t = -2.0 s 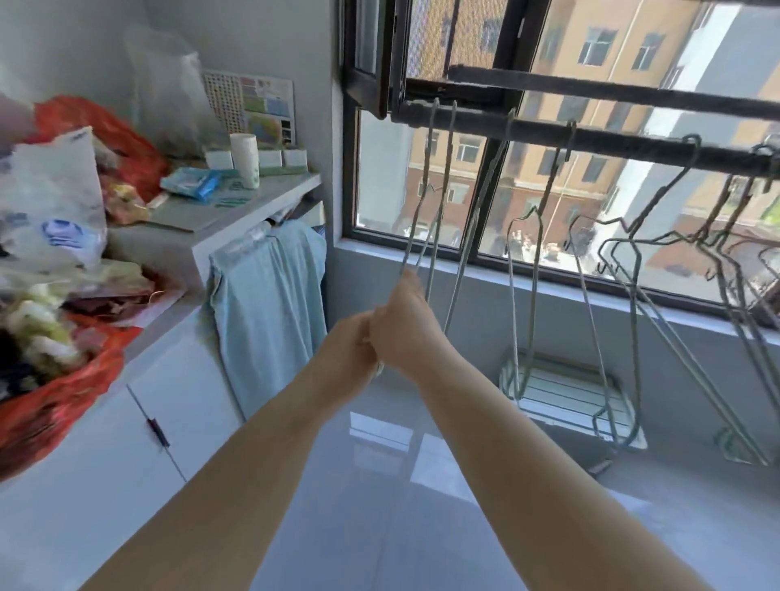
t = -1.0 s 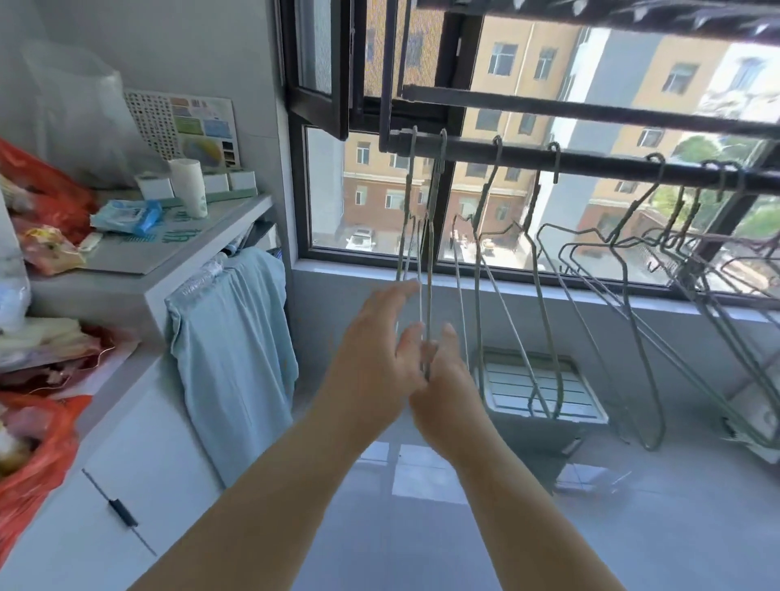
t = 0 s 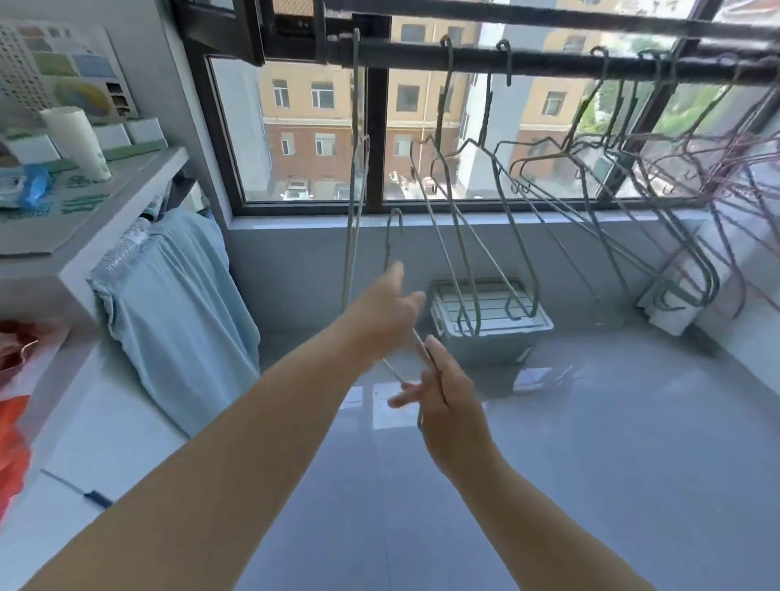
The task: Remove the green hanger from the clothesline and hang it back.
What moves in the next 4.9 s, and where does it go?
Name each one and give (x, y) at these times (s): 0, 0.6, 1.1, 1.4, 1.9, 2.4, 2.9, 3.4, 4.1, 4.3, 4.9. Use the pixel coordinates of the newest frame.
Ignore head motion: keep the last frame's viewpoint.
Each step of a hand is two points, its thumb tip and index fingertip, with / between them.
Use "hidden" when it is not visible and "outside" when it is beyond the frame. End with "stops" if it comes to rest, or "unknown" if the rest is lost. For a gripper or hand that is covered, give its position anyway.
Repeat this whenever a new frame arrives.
green wire hanger: (406, 344) (411, 436) (375, 417) (398, 401) (416, 297) (400, 201) (400, 180) (391, 227) stops
green wire hanger: (497, 219) (497, 219) (497, 219) (497, 219) (497, 219) (497, 219) (497, 219) (497, 219) (495, 207) (499, 192) (506, 350)
left hand: (422, 289)/(401, 257) (368, 409)/(377, 400) (388, 395)/(396, 394) (386, 372)/(400, 352) (426, 297)/(423, 263) (415, 192)/(423, 148) (414, 192)/(403, 138) (461, 229)/(457, 211) (522, 224)/(520, 190) (561, 222)/(542, 190) (548, 335)/(525, 291)
right hand: (424, 374)/(421, 334) (553, 455)/(531, 447) (466, 500)/(451, 461) (380, 582)/(385, 494) (412, 479)/(408, 407) (399, 297)/(394, 245) (440, 274)/(442, 226) (459, 305)/(446, 252) (504, 276)/(501, 255) (526, 248)/(509, 260) (537, 365)/(521, 367)

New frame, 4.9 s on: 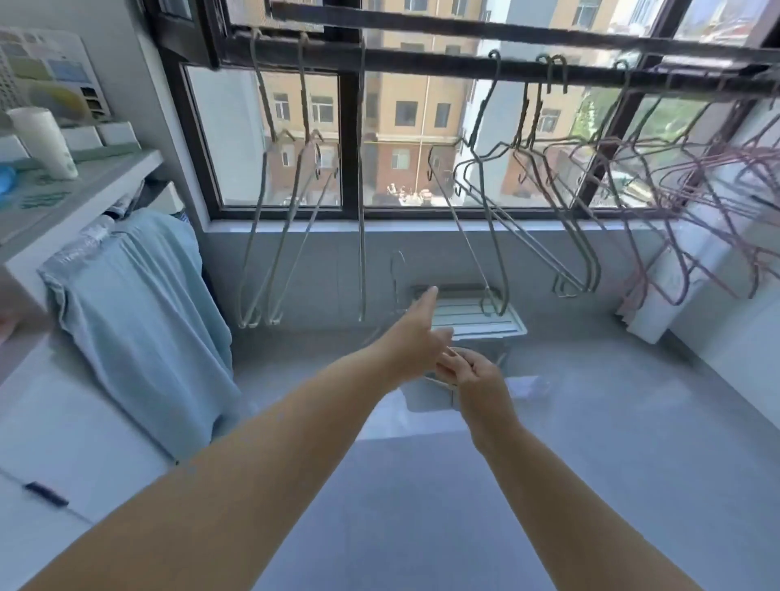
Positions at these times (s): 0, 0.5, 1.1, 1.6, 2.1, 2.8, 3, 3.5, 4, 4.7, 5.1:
green wire hanger: (420, 347) (477, 429) (401, 431) (418, 399) (445, 255) (429, 219) (433, 227) (425, 232) stops
green wire hanger: (475, 219) (475, 219) (475, 219) (475, 219) (475, 219) (475, 219) (475, 219) (476, 241) (463, 224) (464, 222) (473, 232)
left hand: (450, 330)/(436, 290) (366, 415)/(367, 432) (393, 471)/(402, 474) (475, 506)/(482, 473) (465, 374)/(482, 331) (440, 328)/(459, 297) (443, 326)/(462, 295) (502, 285)/(491, 245) (472, 277)/(465, 243) (472, 280)/(467, 243) (508, 271)/(505, 218)
right hand: (447, 361)/(430, 363) (656, 461)/(634, 459) (449, 489)/(437, 455) (423, 448)/(421, 386) (441, 276)/(436, 236) (427, 254)/(419, 236) (431, 254)/(426, 239) (488, 302)/(479, 279) (474, 292)/(454, 262) (470, 293)/(457, 261) (532, 288)/(545, 245)

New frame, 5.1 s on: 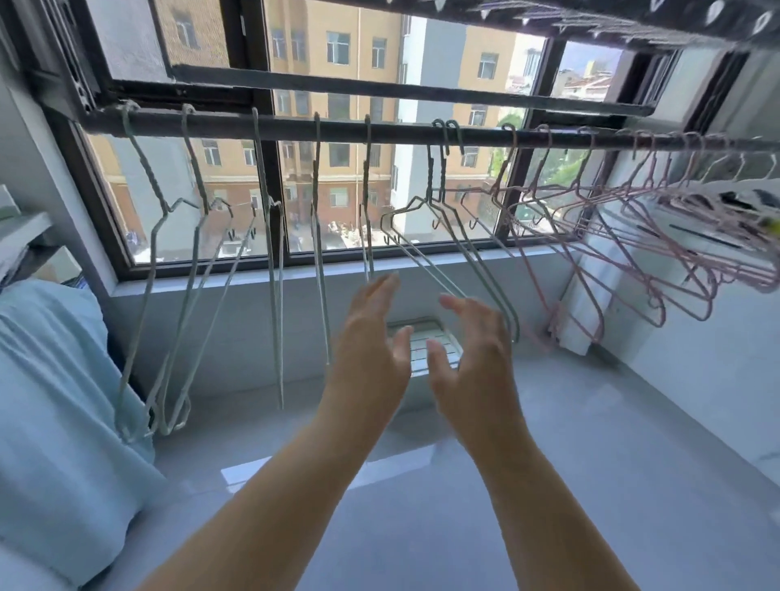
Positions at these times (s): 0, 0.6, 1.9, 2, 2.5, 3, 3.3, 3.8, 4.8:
green wire hanger: (445, 262) (436, 258) (455, 384) (463, 401) (434, 441) (397, 425) (422, 413) (430, 331) (410, 226)
left hand: (406, 324)/(396, 269) (470, 298)/(442, 273) (425, 400)/(417, 369) (417, 406)/(384, 371) (399, 432)/(415, 434) (400, 411)/(414, 393) (429, 393)/(444, 375) (448, 343)/(434, 316) (441, 270)/(424, 226)
right hand: (431, 339)/(439, 293) (463, 326)/(464, 284) (521, 378)/(507, 393) (561, 383)/(551, 402) (556, 411)/(551, 388) outside/(457, 568) outside/(434, 533) (469, 449)/(468, 449) (509, 317)/(515, 272)

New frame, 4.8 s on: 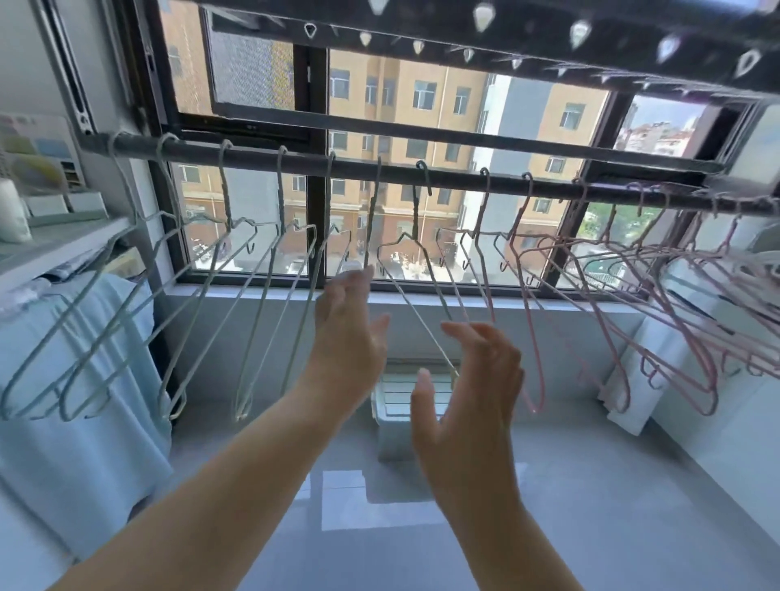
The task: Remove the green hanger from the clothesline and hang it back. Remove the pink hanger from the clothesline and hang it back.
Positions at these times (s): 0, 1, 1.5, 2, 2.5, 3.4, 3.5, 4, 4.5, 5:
green wire hanger: (368, 262) (381, 320) stops
green wire hanger: (420, 299) (441, 275) (442, 363) (446, 497) (396, 518) (457, 428) (455, 400) (437, 288) (416, 301) (431, 303)
left hand: (381, 310)/(371, 263) (460, 311)/(452, 284) (442, 364)/(415, 358) (374, 445)/(357, 418) (346, 531)/(358, 549) (460, 425)/(460, 388) (463, 398)/(461, 360) (444, 295)/(442, 270) (426, 312)/(411, 279) (507, 338)/(486, 323)
right hand: (421, 372)/(437, 323) (449, 323)/(436, 330) (446, 359)/(443, 383) (554, 498)/(537, 519) (536, 532)/(543, 507) (462, 568)/(448, 493) (454, 523)/(445, 451) (424, 368)/(424, 313) (403, 378)/(403, 333) (494, 382)/(505, 340)

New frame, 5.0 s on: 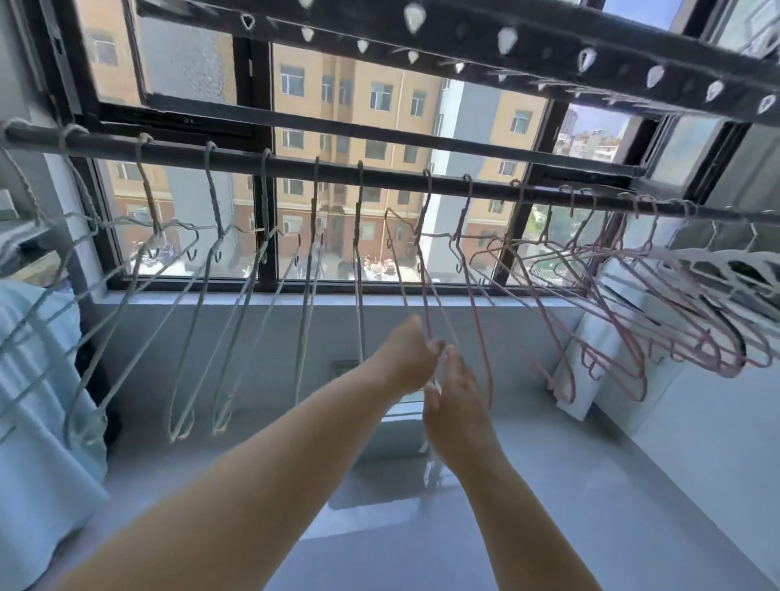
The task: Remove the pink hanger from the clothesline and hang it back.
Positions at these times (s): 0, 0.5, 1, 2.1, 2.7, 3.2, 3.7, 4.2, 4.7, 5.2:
pink wire hanger: (412, 292) (406, 289) (401, 290) (397, 306) (399, 319) stops
pink wire hanger: (463, 317) (463, 317) (463, 317) (463, 317) (460, 307) (456, 310) (447, 314) stops
pink wire hanger: (530, 323) (530, 323) (530, 323) (530, 323) (530, 323) (530, 323) (530, 323) (524, 308) (506, 307) (481, 312)
left hand: (442, 338)/(424, 323) (428, 337)/(412, 307) (386, 321)/(366, 280) (400, 331)/(406, 322) (469, 333)/(465, 313) (465, 338)/(466, 317) (472, 339)/(448, 299) (550, 344)/(539, 324) (523, 343)/(520, 315) (516, 346)/(497, 317)
right hand: (431, 381)/(442, 339) (406, 395)/(403, 363) (377, 386)/(379, 345) (392, 398)/(389, 348) (460, 393)/(465, 359) (471, 397)/(458, 355) (493, 383)/(481, 365) (548, 372)/(529, 355) (525, 373)/(517, 343) (608, 352)/(611, 315)

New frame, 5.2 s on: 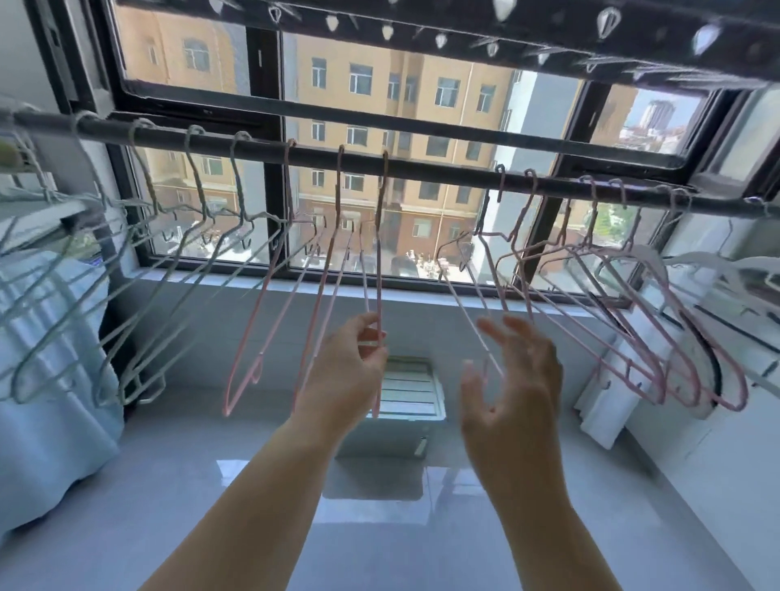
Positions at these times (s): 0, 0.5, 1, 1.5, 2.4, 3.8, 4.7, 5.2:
pink wire hanger: (475, 299) (489, 284) (427, 385) (464, 509) (463, 433) (473, 313) stops
pink wire hanger: (526, 299) (526, 299) (526, 299) (526, 299) (526, 299) (526, 316) (490, 315) (462, 320)
left hand: (385, 345)/(376, 311) (470, 377)/(463, 316) (408, 427)/(396, 381) (368, 470)/(366, 489) (454, 430)/(468, 421) (536, 362)/(515, 328) (495, 357)/(490, 329) (591, 378)/(576, 324)
right hand: (466, 361)/(475, 316) (505, 313)/(490, 310) (493, 420)/(470, 419) (614, 533)/(601, 528) (440, 559)/(438, 515) (525, 410)/(518, 378) (492, 402)/(485, 363) (629, 375)/(651, 339)

